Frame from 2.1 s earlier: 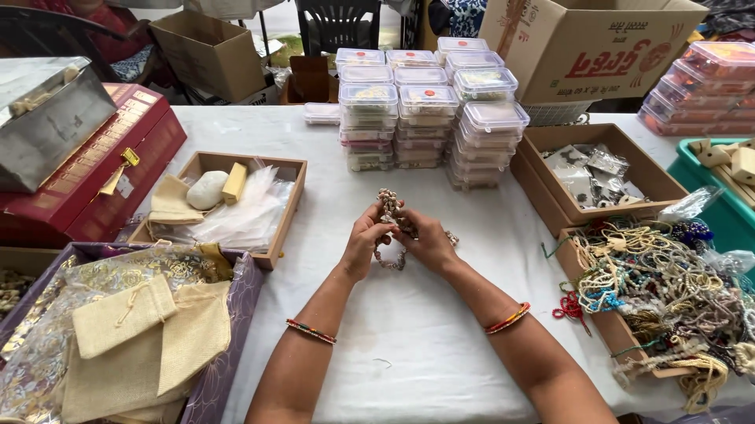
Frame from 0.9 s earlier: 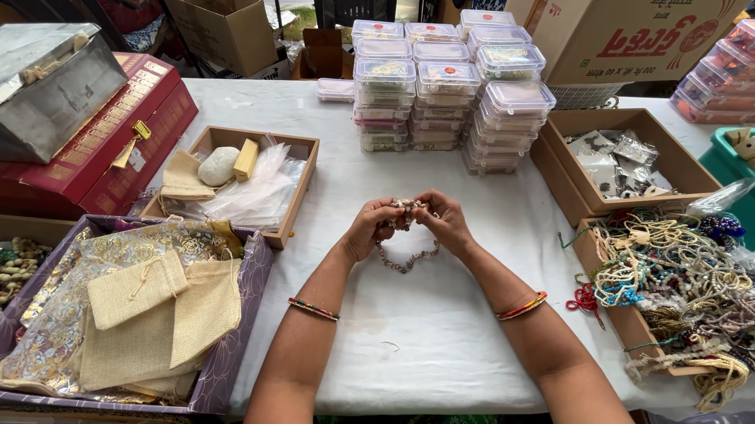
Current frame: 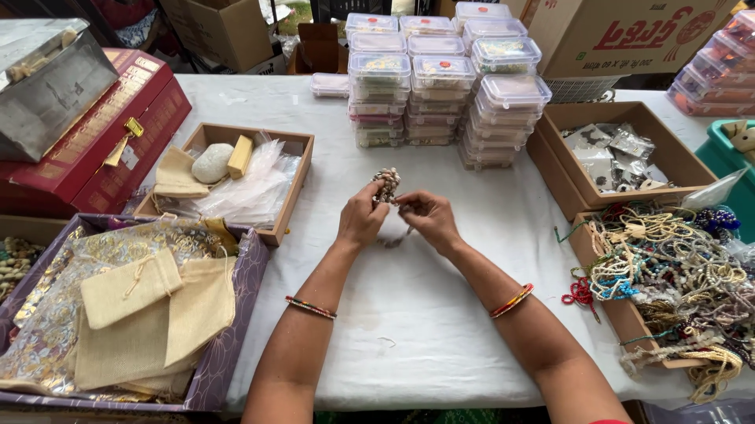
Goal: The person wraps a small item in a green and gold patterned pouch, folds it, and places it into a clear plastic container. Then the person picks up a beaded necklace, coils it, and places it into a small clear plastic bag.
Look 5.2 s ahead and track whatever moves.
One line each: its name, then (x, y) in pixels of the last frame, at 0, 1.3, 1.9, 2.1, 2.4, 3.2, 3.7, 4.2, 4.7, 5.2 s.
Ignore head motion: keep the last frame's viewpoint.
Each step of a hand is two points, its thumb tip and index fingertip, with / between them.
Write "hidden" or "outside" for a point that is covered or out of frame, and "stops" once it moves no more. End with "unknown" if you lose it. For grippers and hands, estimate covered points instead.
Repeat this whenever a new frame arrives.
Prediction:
beaded necklace: (387, 191) (398, 188) (386, 183) (387, 184) (389, 189) (399, 205) (401, 202) (404, 215) (403, 217) (398, 219)
left hand: (387, 202)/(385, 180) (391, 184)/(398, 184) (387, 178)/(389, 176) (389, 183)/(389, 177) (390, 198)/(391, 186) (394, 211)/(402, 201) (398, 207)/(395, 190) (401, 206)/(404, 196) (395, 201)/(382, 192) (298, 160)/(277, 138)
right hand: (400, 213)/(397, 203) (414, 188)/(416, 185) (398, 214)/(399, 206) (402, 206)/(401, 200) (402, 206)/(401, 196) (400, 213)/(396, 188) (405, 206)/(403, 187) (408, 197)/(399, 182) (406, 206)/(395, 195) (397, 213)/(389, 202)

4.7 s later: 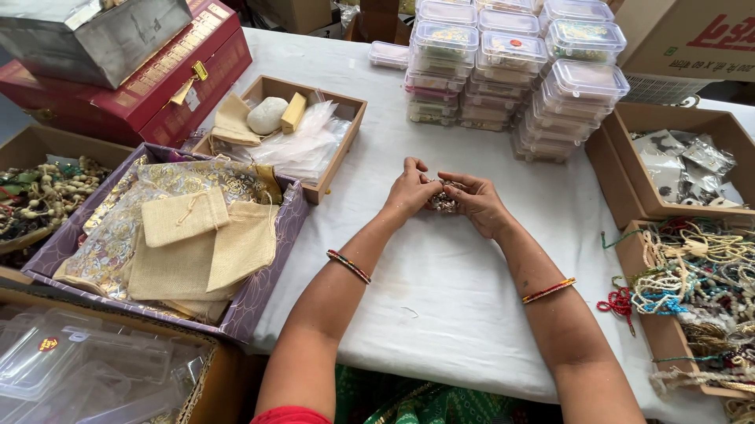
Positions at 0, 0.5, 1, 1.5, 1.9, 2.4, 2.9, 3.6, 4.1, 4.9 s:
small clear plastic bag: hidden hidden hidden hidden (319, 111) (356, 120) hidden hidden hidden hidden
left hand: (437, 181)/(425, 171) (347, 125)/(330, 100) (350, 140)/(317, 123) (327, 116)/(304, 112) (332, 130)/(322, 117) (368, 127)/(359, 109) (291, 92)/(290, 86) (312, 129)/(308, 111) (306, 123)/(304, 98) (322, 139)/(324, 136)

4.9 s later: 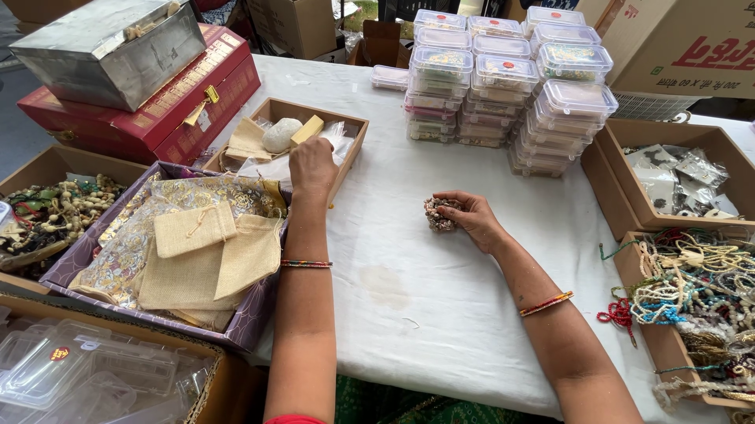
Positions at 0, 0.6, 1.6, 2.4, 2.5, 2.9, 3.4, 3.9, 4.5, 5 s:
beaded necklace: (441, 213) (442, 215) (441, 214) (457, 198) (454, 199) (464, 198) (462, 199) (454, 201) (436, 209) (450, 194)
clear plastic bag: hidden hidden (335, 107) (387, 178) (386, 174) (386, 183) (378, 187) (398, 176) (395, 170) (422, 170)
left hand: (325, 160)/(327, 156) (352, 176)/(341, 152) (317, 110)/(320, 100) (431, 188)/(430, 169) (435, 193)/(431, 174) (417, 195)/(424, 192) (424, 192)/(422, 187) (422, 189)/(420, 164) (409, 181)/(416, 180) (432, 217)/(442, 188)
right hand: (441, 207)/(434, 196) (441, 209)/(434, 197) (440, 208)/(433, 196) (451, 196)/(449, 182) (452, 197)/(450, 182) (460, 193)/(459, 180) (458, 193)/(459, 180) (449, 199)/(449, 183) (438, 210)/(431, 193) (446, 197)/(457, 179)

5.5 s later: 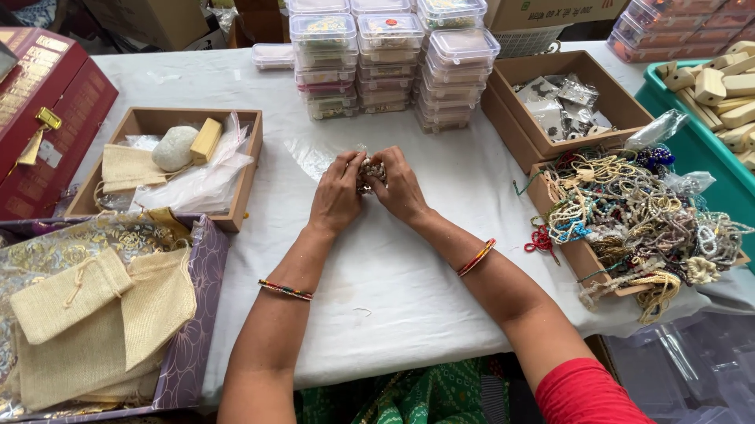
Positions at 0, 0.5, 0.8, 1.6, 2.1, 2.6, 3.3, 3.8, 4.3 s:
beaded necklace: (370, 174) (372, 182) (360, 181) (357, 176) (367, 178) (388, 165) (341, 179) (340, 173) (339, 171)
clear plastic bag: (323, 160) (346, 150) (350, 147) (335, 162) (361, 169) (381, 142) (356, 163) (353, 161) (355, 155)
left hand: (354, 190)/(361, 151) (360, 192)/(366, 159) (359, 190)/(361, 155) (361, 178)/(359, 148) (346, 160)/(343, 153) (342, 160)/(322, 140) (333, 159)/(328, 161) (314, 154)/(325, 140) (340, 164)/(341, 160)
right hand: (369, 176)/(375, 159) (367, 176)/(367, 166) (364, 185)/(368, 167) (364, 180)/(358, 167) (367, 163)/(366, 163) (402, 128)/(402, 128) (377, 165)/(384, 153) (370, 160)/(371, 157) (371, 163)/(373, 150)

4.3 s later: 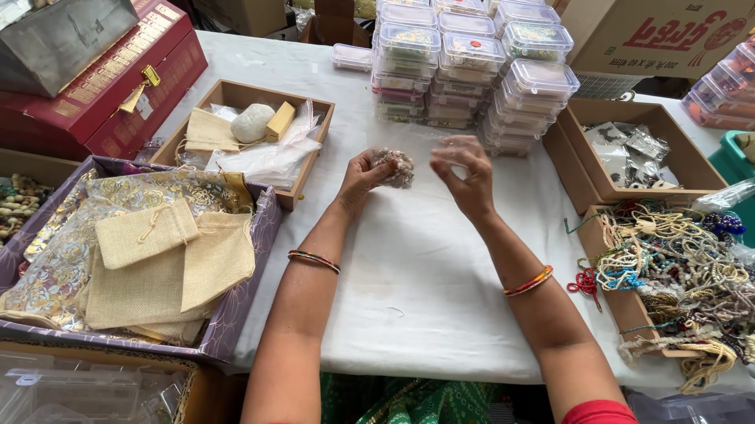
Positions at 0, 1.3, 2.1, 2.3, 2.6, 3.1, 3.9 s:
beaded necklace: (394, 168) (384, 180) (401, 197) (401, 195) (399, 186) (406, 177) (408, 201)
clear plastic bag: (413, 157) (414, 161) (417, 195) (415, 189) (425, 183) (434, 166) (411, 177)
left hand: (395, 162)/(396, 159) (394, 167)/(395, 165) (394, 175)/(400, 172) (396, 178)/(402, 173) (386, 178)/(393, 170) (391, 178)/(405, 176) (405, 180)/(398, 160)
right hand: (428, 167)/(432, 154) (441, 167)/(454, 146) (446, 179)/(451, 171) (446, 177)/(452, 176) (462, 172)/(461, 169) (444, 162)/(431, 164) (426, 179)/(424, 162)

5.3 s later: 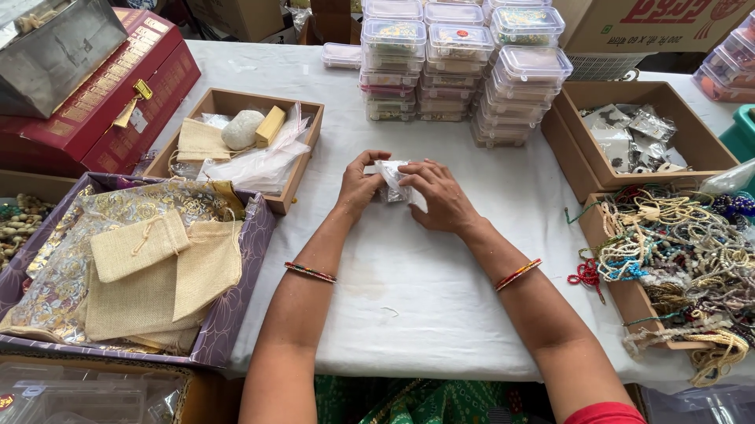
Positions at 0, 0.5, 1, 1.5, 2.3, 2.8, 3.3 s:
left hand: (388, 176)/(392, 160) (389, 159)/(394, 167) (397, 165)/(400, 166) (407, 176)/(399, 155) (406, 176)/(404, 148) (408, 168)/(411, 150) (391, 213)/(387, 195)
right hand: (416, 201)/(403, 181) (412, 179)/(410, 170) (409, 177)/(409, 165) (413, 174)/(412, 167) (412, 175)/(415, 173) (418, 166)/(420, 167) (418, 167)/(419, 167)

